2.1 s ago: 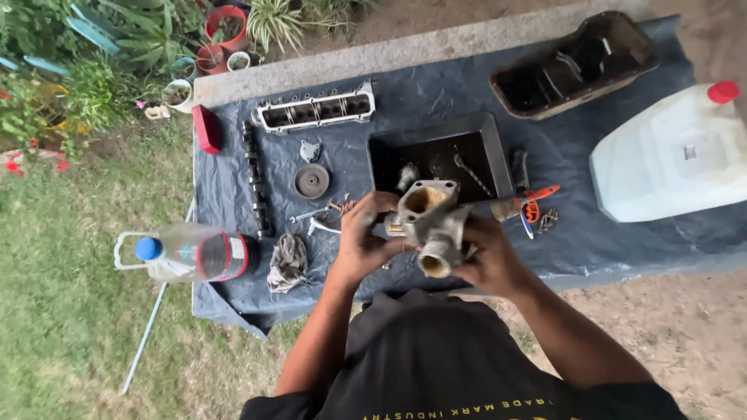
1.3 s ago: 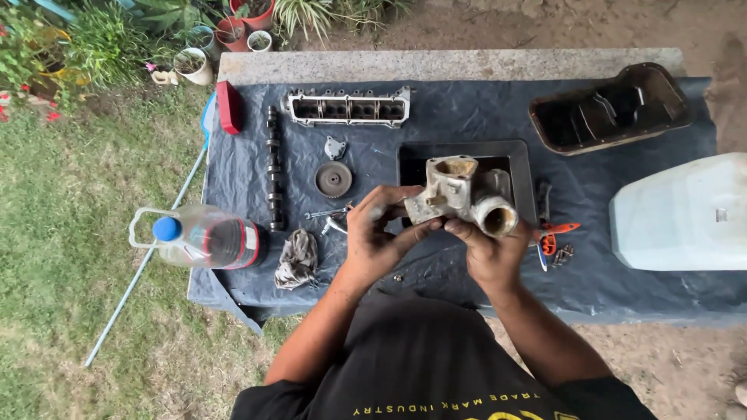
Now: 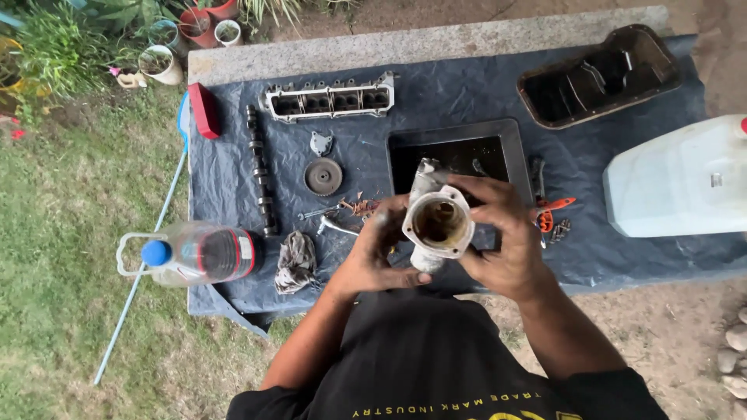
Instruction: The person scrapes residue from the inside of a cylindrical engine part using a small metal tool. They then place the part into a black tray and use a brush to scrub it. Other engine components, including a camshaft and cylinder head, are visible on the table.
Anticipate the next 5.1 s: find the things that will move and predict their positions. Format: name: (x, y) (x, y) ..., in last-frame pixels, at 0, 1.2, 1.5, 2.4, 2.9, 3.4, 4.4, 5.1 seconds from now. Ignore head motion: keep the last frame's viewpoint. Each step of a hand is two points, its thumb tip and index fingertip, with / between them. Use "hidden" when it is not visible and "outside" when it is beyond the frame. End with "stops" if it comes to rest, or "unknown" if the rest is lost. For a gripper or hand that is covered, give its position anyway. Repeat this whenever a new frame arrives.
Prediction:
large aluminium thermostat housing: (437, 219) (361, 173) (364, 169) (520, 170) (480, 154) stops
orange-handled paintbrush: (546, 209) (546, 209) (546, 209) (546, 209) (546, 209) (546, 209) (550, 210) (575, 170)
left hand: (428, 278)/(416, 203) (343, 177)/(379, 186) (348, 174)/(387, 190) (408, 204)/(406, 218) (434, 215)/(431, 211) (433, 206)/(443, 226) (430, 200)/(420, 195) (433, 169)/(422, 168)
right hand: (441, 232)/(467, 217) (391, 212)/(399, 171) (385, 203)/(394, 166) (537, 172)/(535, 176) (496, 151)/(496, 151) (494, 161)/(494, 150) (548, 199)/(548, 197) (554, 180)/(600, 151)

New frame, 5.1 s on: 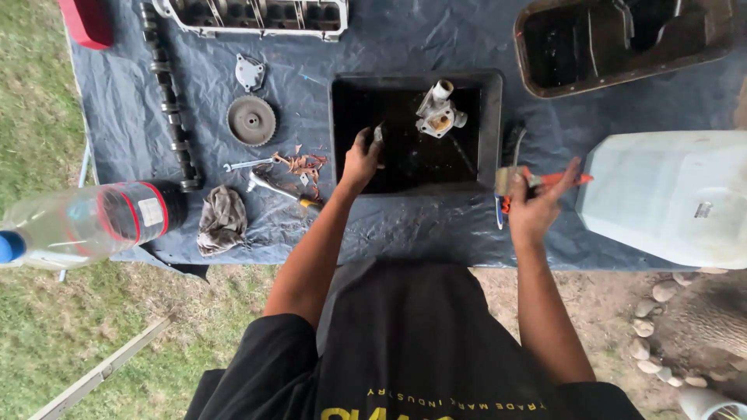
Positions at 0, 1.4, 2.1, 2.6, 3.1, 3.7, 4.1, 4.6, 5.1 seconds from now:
orange-handled paintbrush: (539, 180) (419, 139) (408, 120) (428, 145) (432, 146) (405, 130) (395, 113) (418, 127) (432, 128)
left hand: (379, 139)/(370, 131) (377, 156)/(376, 154) (367, 159)/(369, 155) (362, 150)/(358, 139) (388, 154)/(377, 143) (379, 151)/(373, 147) (375, 152)/(374, 147) (372, 155)/(370, 146) (391, 158)/(378, 143)
right hand: (515, 179)/(576, 162) (404, 139)/(406, 125) (395, 128)/(393, 119) (405, 157)/(407, 148) (413, 150)/(417, 136) (389, 130)/(387, 120) (382, 123)/(380, 114) (401, 129)/(400, 116) (413, 133)/(418, 119)

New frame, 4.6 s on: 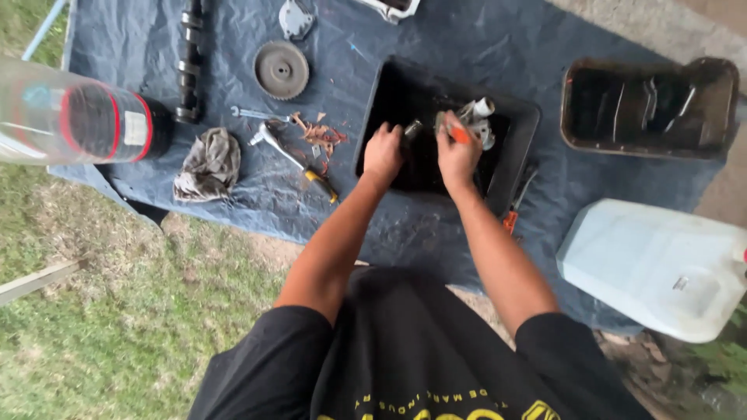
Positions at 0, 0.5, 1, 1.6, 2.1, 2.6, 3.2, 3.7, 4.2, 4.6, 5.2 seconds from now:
orange-handled paintbrush: (454, 131) (461, 137) (456, 158) (438, 152) (438, 139) (452, 129) (441, 138) (442, 137) (444, 147) (437, 157) (447, 155)
left hand: (397, 144)/(398, 134) (414, 153)/(405, 133) (420, 155)/(408, 138) (402, 128)/(401, 130) (405, 136)/(405, 131) (409, 139)/(408, 133) (410, 135)/(407, 137) (411, 145)/(411, 134) (411, 140)/(409, 133) (410, 141)/(411, 135) (405, 150)/(415, 136)
right hand: (443, 126)/(447, 112) (448, 134)/(457, 123) (444, 153)/(453, 144) (423, 149)/(431, 134) (425, 139)/(428, 128) (446, 125)/(452, 114) (432, 137)/(437, 125) (434, 136)/(438, 127) (440, 147)/(443, 137) (428, 155)/(431, 145) (441, 154)/(445, 145)

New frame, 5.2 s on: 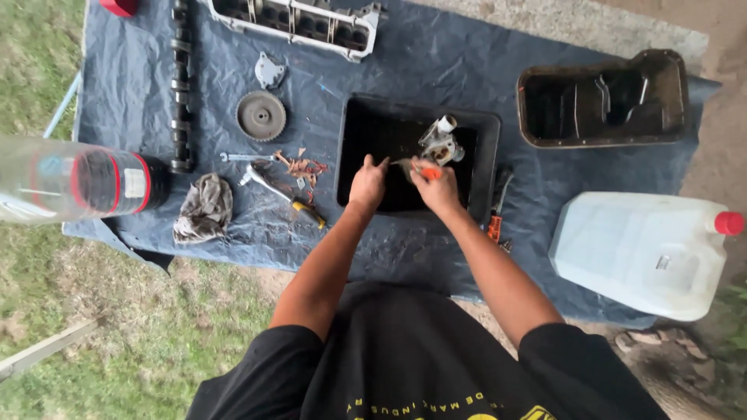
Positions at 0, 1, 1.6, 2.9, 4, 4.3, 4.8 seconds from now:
orange-handled paintbrush: (421, 171) (418, 180) (428, 177) (472, 194) (469, 203) stops
left hand: (380, 172)/(387, 159) (387, 172)/(387, 164) (372, 176)/(372, 167) (388, 149)/(402, 146) (398, 176)/(392, 160) (388, 184)/(380, 168) (386, 189)/(377, 182)
right hand: (411, 171)/(413, 162) (401, 176)/(405, 172) (415, 178)/(418, 170) (465, 192)/(469, 190) (516, 239)/(514, 244) (514, 247)/(517, 250) (454, 184)/(461, 177)

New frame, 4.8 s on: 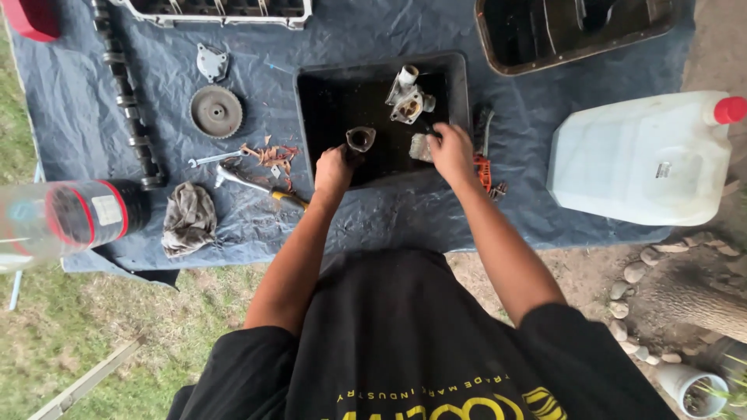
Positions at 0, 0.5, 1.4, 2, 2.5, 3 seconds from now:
small wire brush: (433, 132) (429, 123) (396, 135) (381, 146) (389, 133) (387, 129)
left hand: (361, 158)/(350, 153) (360, 155)/(351, 150) (354, 161)/(355, 168) stops
right hand: (428, 136)/(434, 127) (437, 126)/(439, 119) (400, 140)/(401, 142) (385, 152)/(393, 154) (393, 139)/(401, 140) (392, 135)/(398, 136)

